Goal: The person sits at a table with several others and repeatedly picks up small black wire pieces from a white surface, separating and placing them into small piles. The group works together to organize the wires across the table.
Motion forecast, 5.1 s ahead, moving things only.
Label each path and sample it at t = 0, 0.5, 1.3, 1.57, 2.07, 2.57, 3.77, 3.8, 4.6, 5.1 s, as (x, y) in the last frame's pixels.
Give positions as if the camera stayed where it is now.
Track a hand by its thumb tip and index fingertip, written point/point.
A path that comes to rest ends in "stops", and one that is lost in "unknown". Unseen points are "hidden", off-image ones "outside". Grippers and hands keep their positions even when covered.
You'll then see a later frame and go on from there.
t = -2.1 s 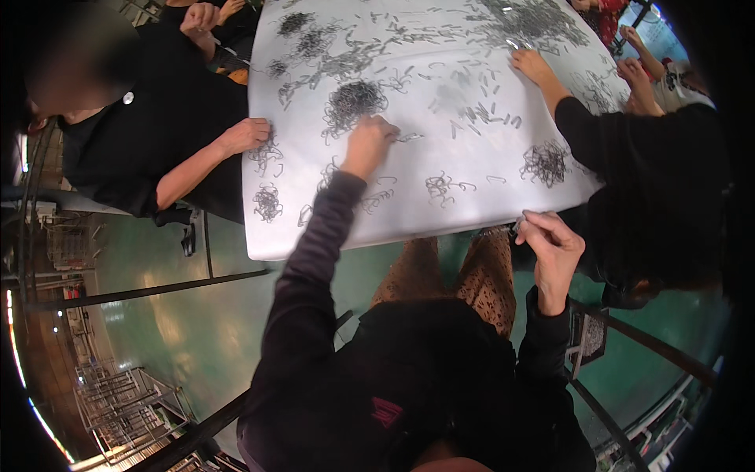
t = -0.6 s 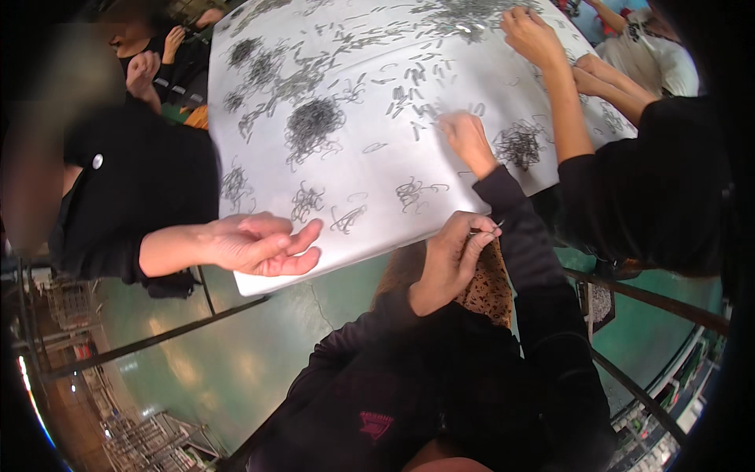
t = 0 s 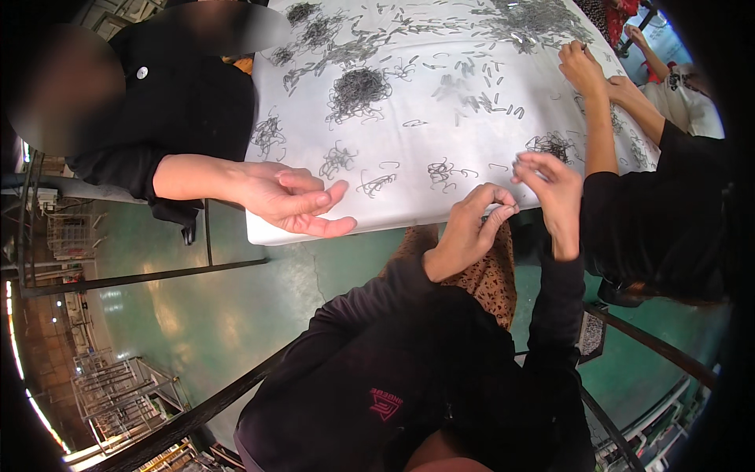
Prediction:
chain of wire hooks and metal clips: (510, 209) (525, 203) (521, 213) (523, 221) (532, 215) (553, 216) (642, 232) (658, 240) hidden outside
small black wire hook: (414, 123) (414, 123) (432, 114) (439, 110) hidden hidden hidden hidden hidden hidden
left hand: (509, 208)/(507, 203) (514, 206)/(514, 199) (404, 126)/(405, 120) (442, 122)/(442, 118) (524, 223)/(523, 213) (537, 216)/(535, 208) (616, 231)/(629, 221) (632, 235)/(646, 224) (515, 210)/(521, 209) (510, 206)/(521, 205)
right hand: (522, 171)/(520, 159) (541, 201)/(548, 185) (535, 207)/(540, 195) (535, 214)/(540, 202) (536, 218)/(540, 207) (573, 225)/(585, 204) (618, 235)/(642, 224) (637, 243)/(658, 234) unknown

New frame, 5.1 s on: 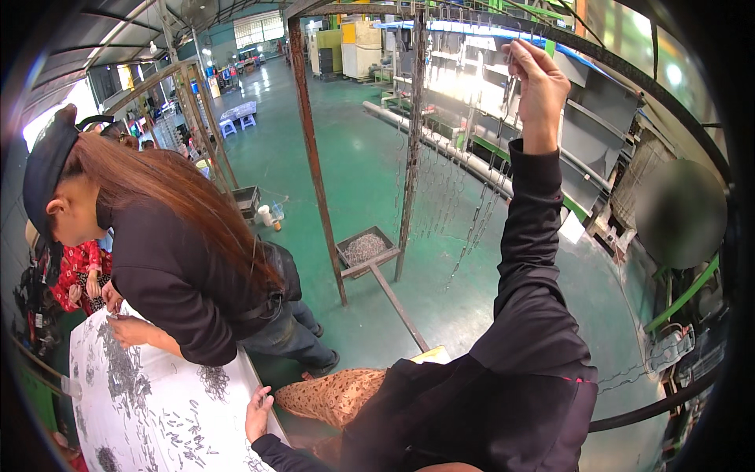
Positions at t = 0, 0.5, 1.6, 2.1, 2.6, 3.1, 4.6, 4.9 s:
left hand: (272, 400)/(269, 389) (287, 377)/(282, 370) (287, 375)/(279, 368) (328, 376)/(323, 374) (303, 413)/(299, 420) (294, 412)/(294, 416) (297, 430)/(303, 424) (295, 423)/(300, 420)
right hand: (517, 46)/(515, 39) (310, 120)/(307, 109) (233, 274)/(219, 264) (231, 312)/(212, 306) (241, 329)/(219, 328) (261, 374)/(238, 389) (262, 425)/(270, 415) (257, 413)/(266, 406)

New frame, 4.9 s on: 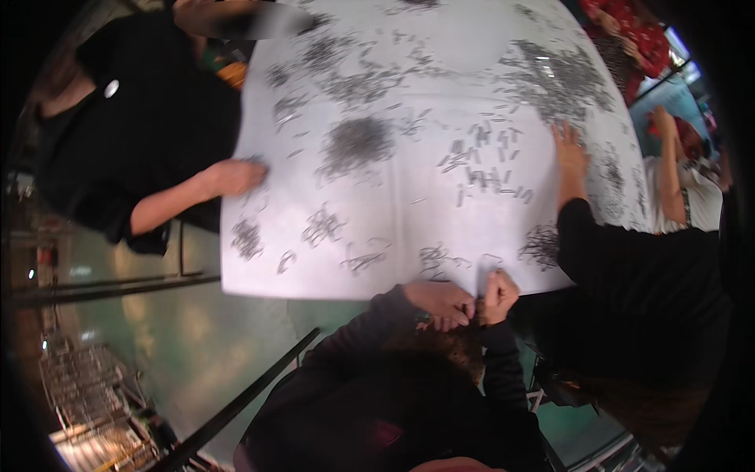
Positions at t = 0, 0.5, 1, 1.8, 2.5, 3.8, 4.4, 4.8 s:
chain of wire hooks and metal clips: hidden hidden hidden hidden hidden hidden (455, 246) (489, 276)
left hand: (465, 322)/(464, 321) (360, 184)/(357, 185) (367, 178)/(366, 169) (388, 181)/(384, 171) (389, 182)/(385, 170) (376, 186)/(374, 176) (452, 253)/(450, 248) (489, 277)/(486, 269)
right hand: (492, 274)/(496, 289) (493, 267)/(497, 281) (498, 259)/(499, 278) (500, 255)/(498, 277) (500, 256)/(498, 277) (534, 193)/(536, 189) (488, 238)/(489, 229) (486, 286)/(490, 271)

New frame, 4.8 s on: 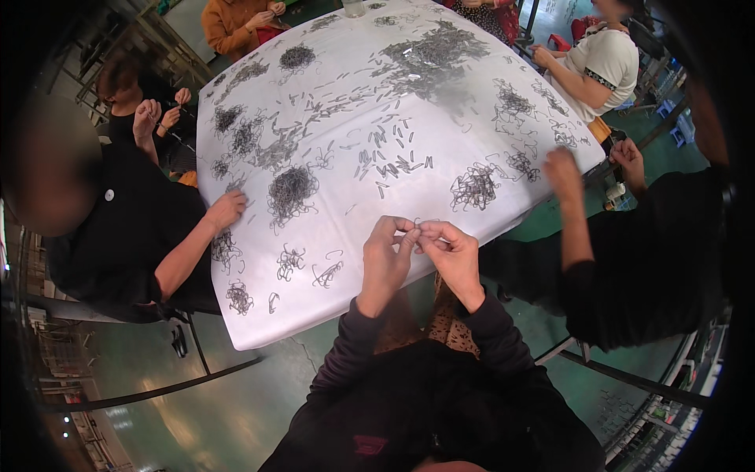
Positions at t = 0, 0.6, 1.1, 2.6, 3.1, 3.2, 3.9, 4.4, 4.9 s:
chain of wire hooks and metal clips: (418, 229) (418, 238) (398, 269) (452, 228) (494, 258) (491, 262) (477, 280) (462, 297) (460, 305)
left hand: (414, 228)/(410, 224) (413, 235)/(410, 233) (390, 272)/(388, 270) (287, 219)/(284, 218) (305, 221)/(306, 222) (307, 231)/(310, 228) (320, 240)/(321, 237) (340, 227)/(339, 226) (354, 211)/(347, 211)
right hand: (422, 239)/(419, 226) (421, 244)/(420, 229) (386, 182)/(379, 178) (464, 221)/(462, 206) (511, 249)/(513, 231) (508, 255)/(508, 237) (487, 277)/(487, 260) (464, 295)/(463, 282) (463, 305)/(463, 294)

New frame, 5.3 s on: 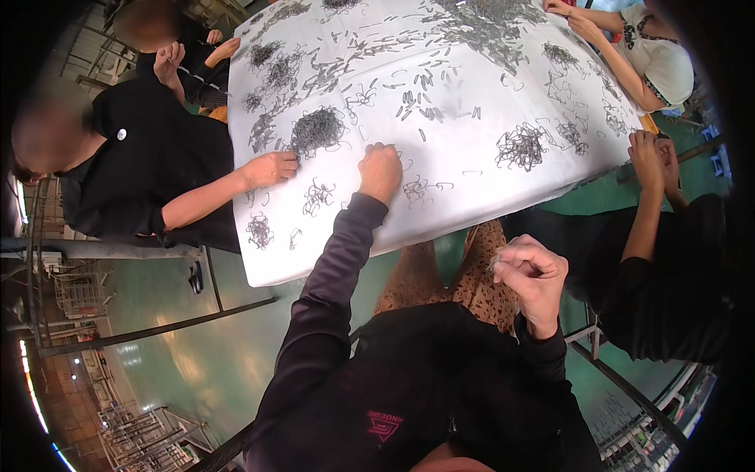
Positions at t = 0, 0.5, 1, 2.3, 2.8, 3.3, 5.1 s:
chain of wire hooks and metal clips: (494, 264) (503, 267) (486, 278) (498, 230) (465, 247) (455, 250) (500, 241)
left hand: (394, 158)/(392, 157) (404, 139)/(403, 135) (357, 143)/(356, 141) (490, 232)/(490, 222) (457, 250)/(461, 247) (450, 251)/(450, 251) (403, 175)/(399, 171)
right hand: (496, 265)/(498, 253) (507, 260)/(509, 251) (493, 275)/(496, 263) (494, 241)/(499, 226) (419, 136)/(420, 133) (429, 143)/(427, 136) (508, 239)/(510, 227)

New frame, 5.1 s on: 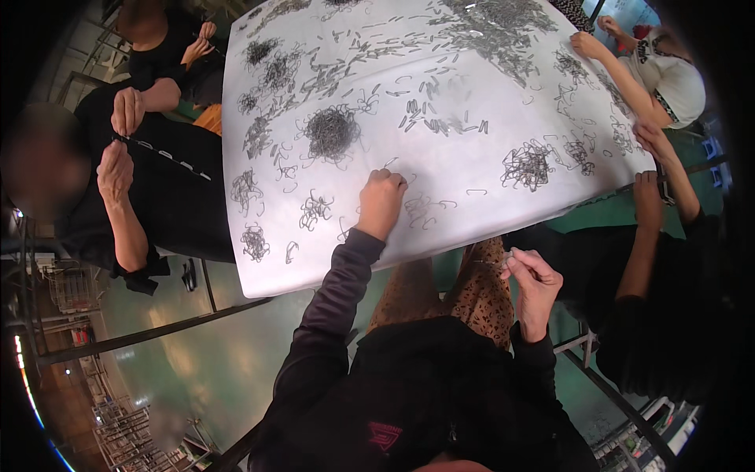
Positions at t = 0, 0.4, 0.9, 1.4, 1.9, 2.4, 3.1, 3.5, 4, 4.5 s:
chain of wire hooks and metal clips: (501, 263) (494, 263) (504, 256) (495, 263) (485, 255) (504, 242) (501, 260) (500, 260) (492, 270) (499, 268)
left hand: (404, 185)/(400, 181) (463, 226)/(464, 219) (495, 268)/(496, 257) (490, 267)/(488, 263) (479, 264)/(479, 255) (494, 252)/(494, 242) (339, 157)/(323, 169) (328, 162)/(323, 163) (318, 141)/(314, 141) (312, 148)/(312, 147)
right hand: (510, 262)/(513, 250) (500, 263)/(502, 252) (504, 264)/(508, 254) (512, 164)/(507, 149) (476, 136)/(470, 130) (515, 233)/(517, 213) (516, 257)/(518, 245) (505, 263)/(509, 250) (502, 269)/(506, 254) (504, 263)/(506, 253)

